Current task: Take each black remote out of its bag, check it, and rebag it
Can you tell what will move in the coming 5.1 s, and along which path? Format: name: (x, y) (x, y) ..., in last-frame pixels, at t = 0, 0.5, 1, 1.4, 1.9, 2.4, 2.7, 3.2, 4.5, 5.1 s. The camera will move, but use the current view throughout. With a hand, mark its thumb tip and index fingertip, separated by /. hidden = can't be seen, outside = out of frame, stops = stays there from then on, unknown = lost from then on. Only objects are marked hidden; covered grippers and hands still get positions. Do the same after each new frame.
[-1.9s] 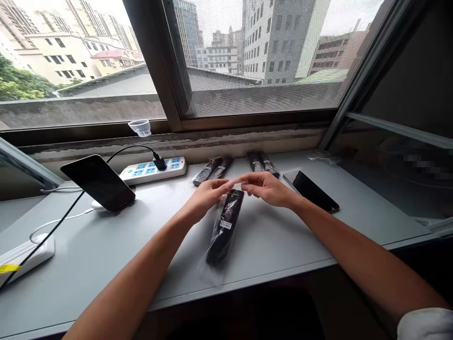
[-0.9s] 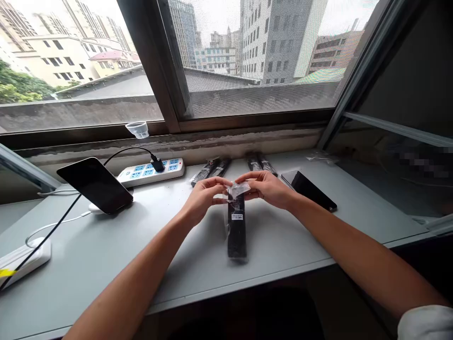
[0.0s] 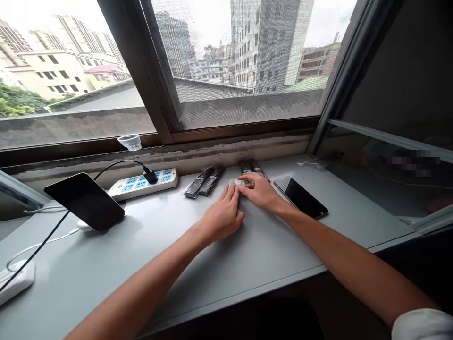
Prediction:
black remote in clear bag: (237, 192) (237, 170) (225, 179) stops
black remote: (197, 184) (197, 184) (201, 177) (203, 171) (217, 189) (227, 193) (251, 193) (223, 195) (206, 191) (204, 194)
clear plastic bag: (196, 185) (196, 185) (201, 178) (197, 170) (189, 177) (194, 200) (193, 223) stops
left hand: (238, 211)/(238, 188) (236, 174)/(233, 168) (209, 188)/(201, 181) (187, 166)/(183, 154) (160, 159)/(160, 147) (206, 207)/(212, 191) (215, 220)/(214, 190) (214, 201)/(211, 188) (199, 199)/(200, 187) (198, 201)/(199, 190)
right hand: (238, 187)/(237, 180) (241, 183)/(239, 181) (238, 185)/(238, 186) (234, 182)/(231, 189) (232, 189)/(228, 189) (238, 190)/(238, 178) (241, 176)/(241, 172) (234, 190)/(237, 189) (238, 192)/(238, 191) (237, 196)/(230, 181)

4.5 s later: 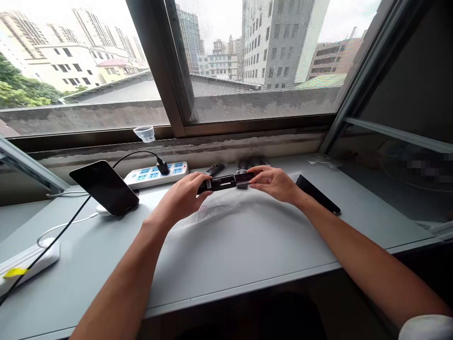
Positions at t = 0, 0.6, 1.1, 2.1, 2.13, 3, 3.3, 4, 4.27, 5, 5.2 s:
black remote: (219, 183) (216, 186) (217, 185) (237, 193) (237, 193) (251, 177) (246, 181) (240, 195) (242, 208) (242, 233) (246, 228)
clear plastic bag: (212, 211) (212, 211) (212, 211) (212, 211) (212, 211) (231, 200) (220, 234) (244, 258) (246, 254) (242, 233) (246, 228)
black battery cover: (244, 178) (243, 181) (244, 181) (248, 194) (248, 194) hidden hidden hidden hidden hidden hidden
left hand: (211, 191)/(211, 179) (209, 193)/(210, 182) (210, 193)/(211, 181) (232, 201)/(239, 187) (233, 201)/(240, 188) (240, 209)/(240, 189) (240, 191)/(241, 186) (239, 195)/(233, 201) (239, 192)/(233, 199) (238, 184)/(234, 187) (239, 188)/(238, 194)
right hand: (250, 186)/(249, 185) (248, 189)/(242, 175) (249, 189)/(243, 174) (242, 189)/(250, 192) (241, 191)/(247, 192) (246, 181)/(268, 156) (243, 188)/(259, 158) (244, 195)/(244, 163) (243, 197)/(238, 181) (241, 192)/(242, 194) (242, 184)/(241, 191)

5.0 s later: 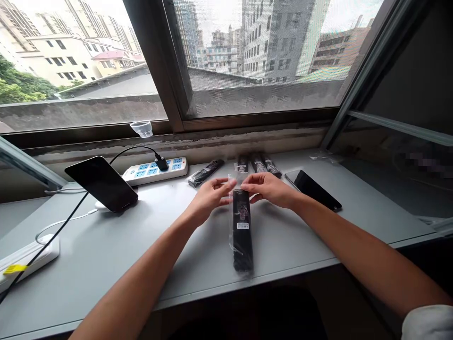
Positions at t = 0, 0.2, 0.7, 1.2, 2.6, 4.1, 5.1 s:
black remote: (242, 230) (247, 225) (246, 221) (246, 216) (243, 215) (229, 165) (229, 165)
black remote: (206, 172) (206, 172) (206, 172) (206, 172) (206, 172) (203, 169) (233, 181)
clear plastic bag: (242, 230) (247, 225) (246, 217) (245, 211) (243, 215) (229, 165) (229, 165)
clear plastic bag: (205, 173) (205, 173) (205, 173) (205, 173) (205, 173) (202, 170) (161, 137)
left hand: (238, 180)/(234, 183) (239, 184)/(238, 190) (237, 179)/(239, 186) (234, 177)/(234, 178) (243, 188)/(229, 177) (201, 178)/(192, 163) (193, 156)/(181, 132)
right hand: (241, 188)/(242, 190) (242, 181)/(241, 187) (241, 180)/(236, 186) (245, 172)/(239, 177) (240, 188)/(241, 183) (243, 182)/(241, 182) (242, 186)/(236, 187)

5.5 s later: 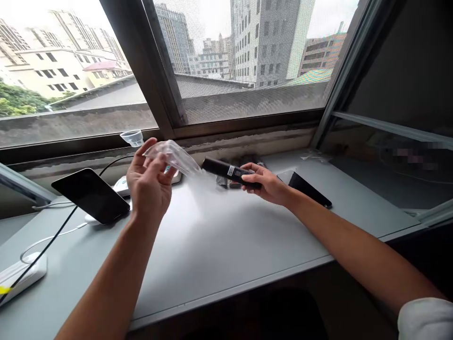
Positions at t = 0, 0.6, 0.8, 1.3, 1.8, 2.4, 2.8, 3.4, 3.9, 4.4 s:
black remote: (231, 173) (248, 189) (245, 200) (231, 191) (221, 186) (209, 187) (208, 186) (219, 187) (225, 192) (231, 197)
clear plastic bag: (177, 159) (225, 218) stops
black battery cover: hidden hidden hidden hidden (243, 179) (237, 179) (238, 178) (234, 186) (237, 195) (244, 198)
left hand: (165, 154)/(155, 141) (211, 187)/(212, 163) (228, 201)/(237, 187) (225, 200)/(228, 185) (213, 196)/(214, 184) (203, 195)/(205, 182) (204, 193)/(205, 180) (211, 194)/(214, 180) (216, 198)/(224, 184) (224, 203)/(234, 189)
right hand: (242, 178)/(241, 172) (240, 180)/(237, 182) (238, 198)/(229, 200) (235, 193)/(231, 190) (240, 185)/(237, 177) (242, 187)/(237, 175) (244, 187)/(237, 171) (241, 188)/(232, 177) (242, 199)/(233, 189) (237, 199)/(229, 194)

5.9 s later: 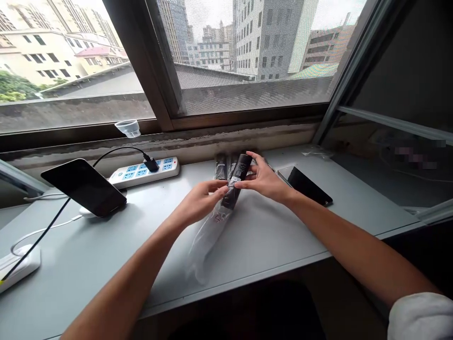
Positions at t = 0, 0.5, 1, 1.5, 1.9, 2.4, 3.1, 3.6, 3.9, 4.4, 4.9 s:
black remote: (236, 181) (233, 197) (217, 234) (221, 236) (230, 200) (205, 166) stops
black remote: (262, 162) (262, 162) (262, 162) (262, 162) (262, 162) (264, 162) (234, 175) (227, 167) (231, 170) (235, 182) (254, 161)
clear plastic bag: (210, 236) (227, 242) (217, 230) (220, 236) (230, 200) (205, 166) stops
clear plastic bag: (262, 162) (262, 162) (262, 162) (262, 162) (262, 162) (263, 162) (233, 175) (218, 164) (202, 161) (219, 183) (211, 182)
left hand: (232, 188)/(233, 186) (232, 182)/(227, 192) (221, 172)/(218, 180) (222, 198)/(227, 204) (235, 209)/(238, 181) (205, 172)/(206, 163) (236, 176)/(231, 165) (202, 152)/(205, 157) (187, 151)/(175, 130) (217, 191)/(224, 172) (201, 196)/(205, 178)
right hand: (235, 186)/(246, 151) (232, 183)/(232, 168) (230, 188)/(227, 175) (231, 196)/(229, 197) (235, 183)/(235, 182) (267, 174)/(261, 173) (242, 167)/(237, 166) (243, 164)/(238, 169) (241, 173)/(236, 174) (244, 177)/(236, 176) (268, 144)/(269, 150)

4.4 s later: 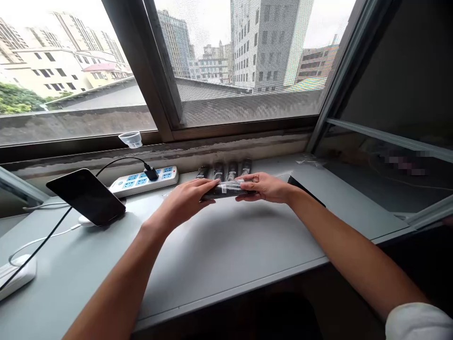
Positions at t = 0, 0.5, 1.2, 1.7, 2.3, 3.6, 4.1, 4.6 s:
black remote: (228, 190) (248, 171) (232, 194) (226, 191) (216, 186) (214, 187) (227, 195) (247, 169)
clear plastic bag: (216, 191) (209, 190) (207, 208) stops
left hand: (214, 199)/(221, 180) (199, 204)/(203, 186) (219, 198)/(222, 183) (221, 199)/(226, 187) (209, 194)/(211, 182) (205, 194)/(209, 182) (221, 202)/(229, 187) (219, 209)/(217, 183)
right hand: (239, 185)/(232, 184) (263, 154)/(264, 159) (235, 192)/(233, 192) (232, 188)/(232, 189) (238, 181)/(236, 181) (238, 179)/(232, 181) (232, 187)/(242, 192) (243, 175)/(249, 166)

